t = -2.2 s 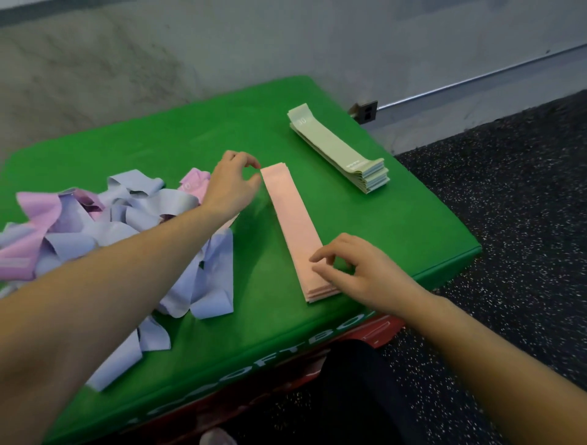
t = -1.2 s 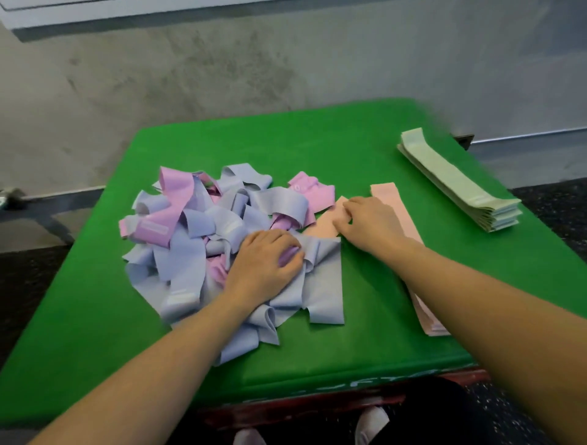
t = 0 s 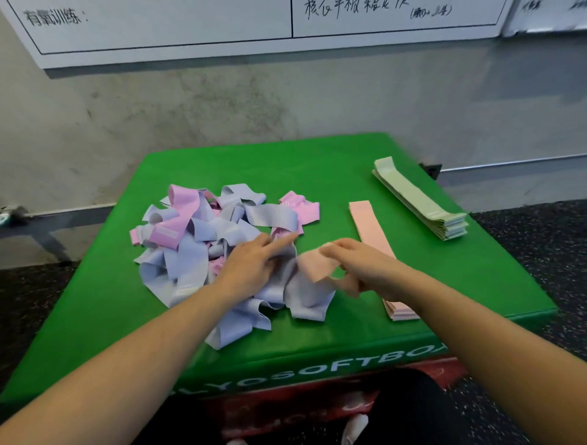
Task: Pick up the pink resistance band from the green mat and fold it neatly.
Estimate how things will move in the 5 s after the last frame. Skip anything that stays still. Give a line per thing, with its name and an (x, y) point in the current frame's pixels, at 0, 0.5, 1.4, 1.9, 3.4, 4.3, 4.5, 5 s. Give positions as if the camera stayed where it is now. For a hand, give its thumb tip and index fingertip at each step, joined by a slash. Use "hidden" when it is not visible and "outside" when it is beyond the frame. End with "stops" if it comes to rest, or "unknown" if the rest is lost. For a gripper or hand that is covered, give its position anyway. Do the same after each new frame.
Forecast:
peach-pink resistance band: (316, 264) (326, 245) (315, 291) (307, 312) (310, 308) (316, 279) (325, 288) (358, 257)
left hand: (274, 257)/(297, 235) (243, 259)/(254, 244) (278, 299)/(289, 289) (212, 290)/(233, 277) (255, 242)/(255, 244) (272, 193)/(271, 199) (282, 177)/(279, 185) (316, 160)/(312, 166)
right hand: (321, 249)/(321, 257) (342, 249)/(333, 251) (338, 283)/(328, 272) (342, 292)/(339, 303) (365, 315)/(338, 289) (339, 314)/(323, 314) (335, 326)/(329, 315) (374, 314)/(377, 294)

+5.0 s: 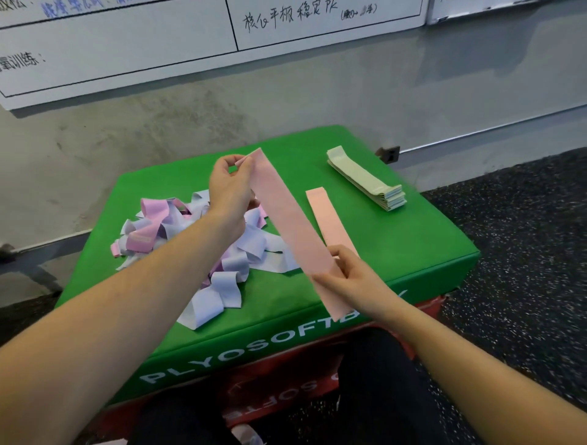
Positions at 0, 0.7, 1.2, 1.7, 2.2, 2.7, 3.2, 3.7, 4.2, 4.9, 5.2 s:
peach-pink resistance band: (295, 231) (329, 217) (335, 233) (336, 236) hidden hidden hidden hidden hidden hidden hidden
stack of peach-pink resistance bands: (334, 231) (334, 231) (334, 231) (334, 231) (334, 226) (316, 233) (326, 230) (329, 232) (328, 229) (324, 204) (324, 190)
left hand: (250, 157)/(248, 163) (303, 162)/(297, 164) (317, 185)/(317, 185) (319, 197)/(313, 186) (310, 191)/(308, 186) (263, 203)/(282, 194) (278, 221)/(289, 211) (285, 225)/(285, 219) (276, 219)/(276, 218) (293, 172)/(293, 165) (300, 160)/(299, 149)
right hand: (313, 274)/(316, 259) (355, 247)/(351, 244) (354, 263)/(354, 264) (351, 260)/(354, 255) (347, 264)/(356, 252) (355, 259)/(346, 255) (383, 245)/(364, 217) (375, 245)/(367, 225) (380, 244)/(385, 241) (364, 231)/(359, 228) (354, 209)/(351, 210)

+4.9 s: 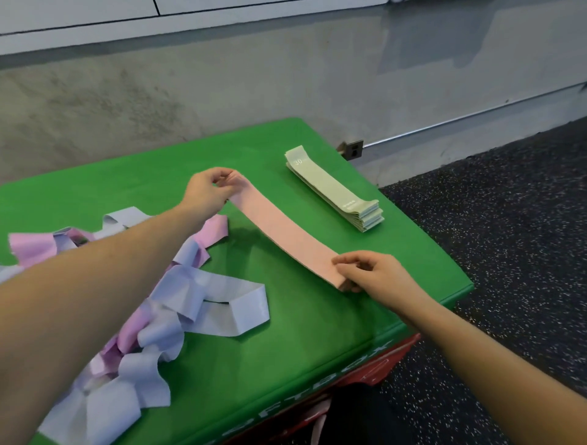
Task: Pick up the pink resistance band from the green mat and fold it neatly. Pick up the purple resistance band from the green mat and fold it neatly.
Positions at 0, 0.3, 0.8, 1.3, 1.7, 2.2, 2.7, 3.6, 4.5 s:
stack of peach-pink resistance bands: (284, 233) (285, 206) (302, 207) (303, 206) (282, 226) stops
lavender resistance band: (223, 304) (223, 304) (223, 304) (223, 304) (223, 304) (210, 302) (224, 294) (253, 302) (280, 331)
left hand: (242, 187)/(240, 176) (252, 167)/(249, 152) (272, 173)/(268, 163) (274, 167)/(268, 166) (234, 215)/(236, 214) (187, 323)/(179, 287) (177, 337)/(160, 288) (183, 344)/(186, 325) (251, 354)/(246, 351)
right hand: (339, 269)/(332, 265) (324, 235)/(319, 236) (330, 234)/(326, 237) (327, 232)/(328, 231) (301, 255)/(300, 257) (209, 326)/(195, 316) (233, 318)/(229, 289) (270, 286)/(279, 280) (248, 313)/(247, 306)

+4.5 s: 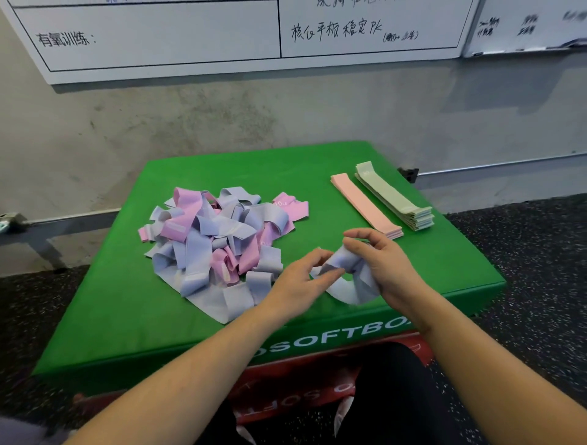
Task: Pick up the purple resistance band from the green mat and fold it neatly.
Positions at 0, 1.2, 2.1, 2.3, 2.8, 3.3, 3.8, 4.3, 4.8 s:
lavender resistance band: (350, 275) (329, 288) (325, 299) (320, 306) (325, 278) (348, 281) (339, 248) (333, 237) (337, 240)
left hand: (341, 269)/(340, 265) (294, 229)/(307, 231) (287, 243)/(294, 254) (295, 252)/(291, 273) (310, 277)/(321, 270) (344, 232)/(358, 238) (327, 200)/(341, 204) (314, 190)/(314, 184) (327, 192)/(323, 192)
right hand: (344, 243)/(345, 239) (379, 272)/(375, 260) (379, 295)/(377, 289) (381, 281)/(380, 277) (360, 238)/(356, 230) (353, 223)/(349, 216) (349, 261)/(348, 263) (360, 280)/(363, 259) (356, 284)/(347, 278)

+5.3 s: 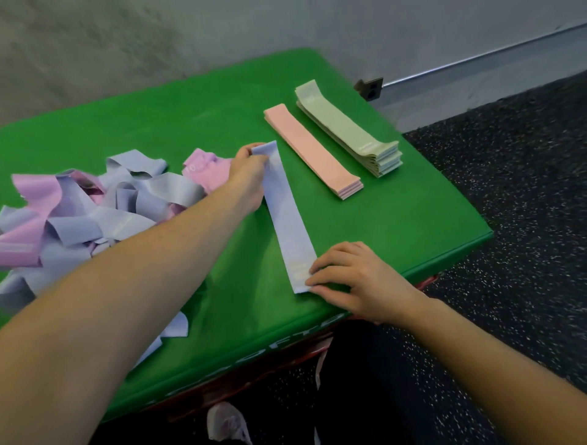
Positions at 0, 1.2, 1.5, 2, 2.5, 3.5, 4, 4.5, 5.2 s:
lavender resistance band: (287, 218) (287, 240) stops
lavender resistance band: (172, 191) (172, 191) (172, 191) (172, 191) (172, 191) (172, 191) (172, 191) (173, 172) (233, 179)
orchid-pink resistance band: (206, 171) (206, 171) (206, 171) (206, 171) (206, 171) (195, 179) (211, 203) (205, 211) (233, 228)
left hand: (266, 166)/(268, 152) (241, 208)/(246, 197) (198, 255)/(204, 239) (180, 250)/(181, 226) (199, 224)/(192, 195) (196, 227)/(180, 192) (202, 225)/(185, 191) (173, 176)/(178, 173) (209, 188)/(192, 168)
right hand: (313, 289)/(308, 281) (326, 270)/(323, 273) (300, 275)/(296, 271) (235, 235)/(227, 222) (220, 205)/(207, 189) (213, 182)/(217, 181) (216, 193)/(219, 188) (207, 199)/(210, 173) (220, 102)/(236, 106)

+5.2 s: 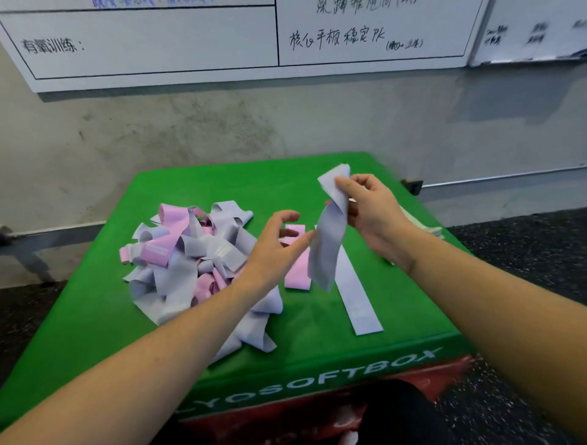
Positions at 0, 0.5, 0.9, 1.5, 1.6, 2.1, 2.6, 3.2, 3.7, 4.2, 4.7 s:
lavender resistance band: (330, 228) (362, 268) (347, 292) (375, 320) (367, 307) (363, 276) (359, 266) (346, 274) (344, 273) (343, 276) (342, 279)
left hand: (314, 230)/(302, 217) (339, 228)/(334, 236) (348, 249)/(365, 255) (351, 254)/(342, 241) (352, 250)/(338, 234) (336, 218)/(334, 215) (327, 213)/(330, 214) (323, 225)/(322, 222) (321, 228)/(322, 216) (318, 229)/(320, 220) (319, 229)/(323, 222)
right hand: (335, 181)/(344, 185) (356, 226)/(357, 223) (374, 255)/(368, 257) (372, 281)/(372, 290) (371, 291)/(368, 293) (382, 309)/(379, 314) (398, 319)/(392, 308) (367, 317)/(361, 309) (368, 319)/(360, 314) (371, 329)/(362, 320) (370, 329)/(364, 319)

